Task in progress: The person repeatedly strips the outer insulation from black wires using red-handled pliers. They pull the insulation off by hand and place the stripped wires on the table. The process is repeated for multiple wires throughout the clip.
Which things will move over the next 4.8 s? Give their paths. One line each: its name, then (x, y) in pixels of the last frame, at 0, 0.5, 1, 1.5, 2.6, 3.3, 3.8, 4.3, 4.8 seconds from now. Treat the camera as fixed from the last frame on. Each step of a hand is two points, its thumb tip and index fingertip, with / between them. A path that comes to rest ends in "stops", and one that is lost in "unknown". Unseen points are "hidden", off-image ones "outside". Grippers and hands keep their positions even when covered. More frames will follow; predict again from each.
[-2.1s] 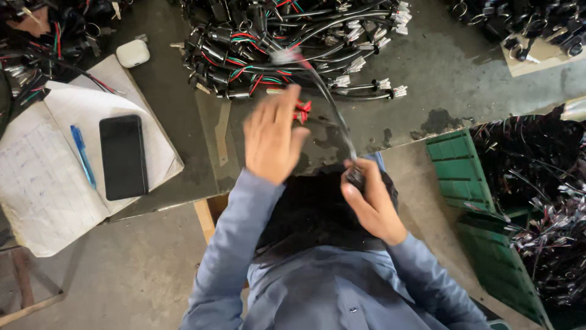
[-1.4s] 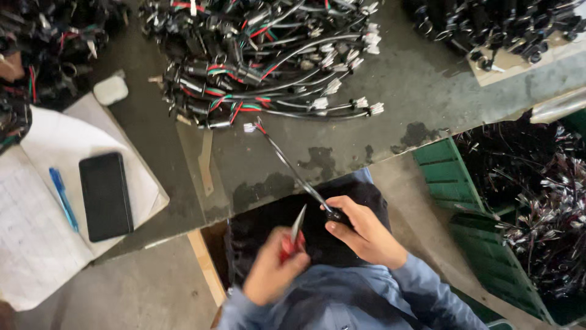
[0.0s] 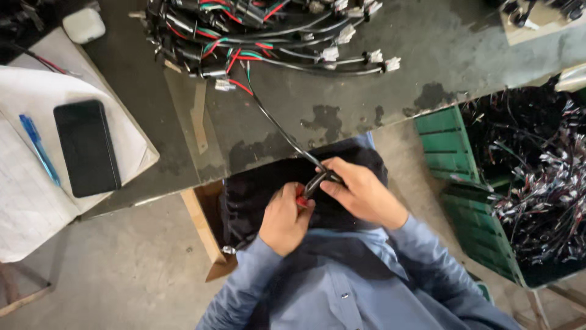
red-handled pliers: (305, 194) (304, 184) (301, 191) (279, 154) (277, 104) stops
black wire harness with white connector: (279, 130) (271, 130) (262, 184) hidden hidden hidden hidden hidden hidden
black wire harness with white connector: hidden hidden hidden hidden (331, 182) (230, 139) (257, 146) (231, 166) (236, 170)
left hand: (311, 202)/(299, 191) (316, 191)/(305, 180) (307, 190)/(300, 174) (290, 167)/(273, 149) (316, 205)/(316, 195) (267, 167)/(267, 162) (294, 188)/(283, 169) (306, 194)/(308, 181) (308, 215)/(312, 204)
right hand: (322, 185)/(320, 167) (322, 181)/(327, 162) (326, 212)/(322, 191) (463, 97)/(517, 78) (355, 146)/(341, 156) (301, 196)/(305, 174) (305, 199)/(302, 178) (307, 200)/(311, 185) (311, 215)/(315, 214)

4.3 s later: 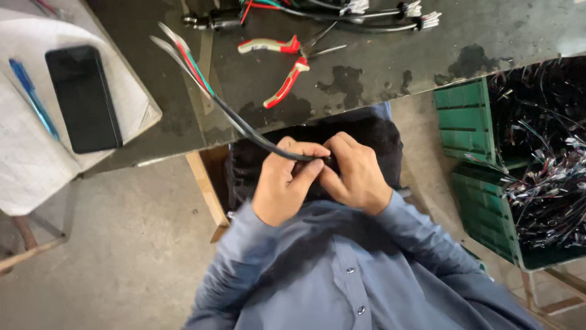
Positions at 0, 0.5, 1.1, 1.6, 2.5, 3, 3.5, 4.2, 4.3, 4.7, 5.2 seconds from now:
red-handled pliers: (296, 57) (296, 57) (286, 119) (321, 155) (312, 164) (316, 166) (288, 138) (284, 34) stops
black wire harness with white connector: (240, 126) (245, 132) (339, 53) (284, 91) (274, 106) (250, 155) hidden hidden hidden hidden hidden
black wire harness with white connector: hidden hidden hidden hidden hidden hidden hidden outside (349, 117) (352, 145) (269, 93)
left hand: (320, 163)/(324, 148) (322, 185)/(326, 175) (295, 126)/(284, 120) (332, 163)/(325, 154) (324, 172)/(312, 156) (321, 164)/(318, 148) (293, 147)/(286, 132) (268, 89)/(271, 82) (318, 145)/(319, 147) (333, 161)/(332, 153) (264, 143)/(294, 120)
right hand: (321, 169)/(326, 153) (325, 186)/(328, 185) (359, 143)/(360, 120) (340, 156)/(330, 134) (333, 153)/(338, 130) (339, 196)/(334, 171) (453, 68)/(487, 45) (361, 127)/(357, 107) (398, 105)/(370, 92) (378, 96)/(364, 97) (308, 182)/(308, 158)

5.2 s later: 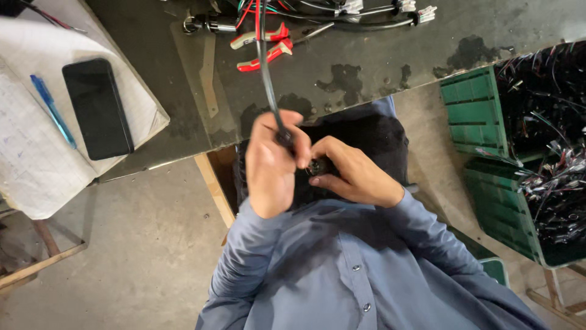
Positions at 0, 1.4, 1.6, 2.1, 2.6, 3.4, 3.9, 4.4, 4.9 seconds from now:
red-handled pliers: (279, 41) (279, 41) (279, 41) (279, 41) (279, 41) (279, 41) (279, 41) (279, 41) (298, 171)
black wire harness with white connector: (271, 96) (264, 101) (260, 89) (265, 88) (234, 98) (244, 99) (257, 121) (282, 91) (318, 72)
left hand: (267, 144)/(296, 122) (307, 153)/(297, 137) (305, 151)/(294, 136) (309, 159)/(298, 146) (311, 169)/(298, 160) (305, 158)/(297, 138) (319, 161)/(321, 145) (335, 153)/(327, 118) (314, 175)/(306, 164)
right hand: (313, 183)/(313, 160) (319, 165)/(317, 146) (316, 167)/(315, 145) (319, 173)/(317, 151) (317, 179)/(315, 156) (314, 167)/(310, 146) (323, 166)/(326, 153) (351, 161)/(342, 146) (348, 150)/(347, 129)

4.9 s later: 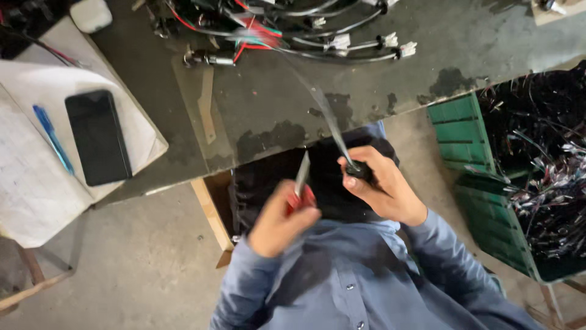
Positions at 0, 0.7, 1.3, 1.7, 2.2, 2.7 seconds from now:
red-handled pliers: (299, 194) (310, 181) (316, 179) (317, 181) (321, 187) (323, 180)
black wire harness with white connector: (320, 103) (293, 104) (295, 109) (295, 105) (291, 113) (293, 122)
left hand: (315, 200)/(308, 188) (309, 186)/(301, 176) (318, 187)/(312, 175) (323, 190)/(315, 176) (331, 192)/(318, 185) (336, 186)/(328, 174)
right hand: (349, 177)/(347, 156) (330, 173)/(325, 154) (334, 173)/(330, 156) (338, 172)/(334, 151) (343, 172)/(340, 151) (338, 182)/(342, 164)

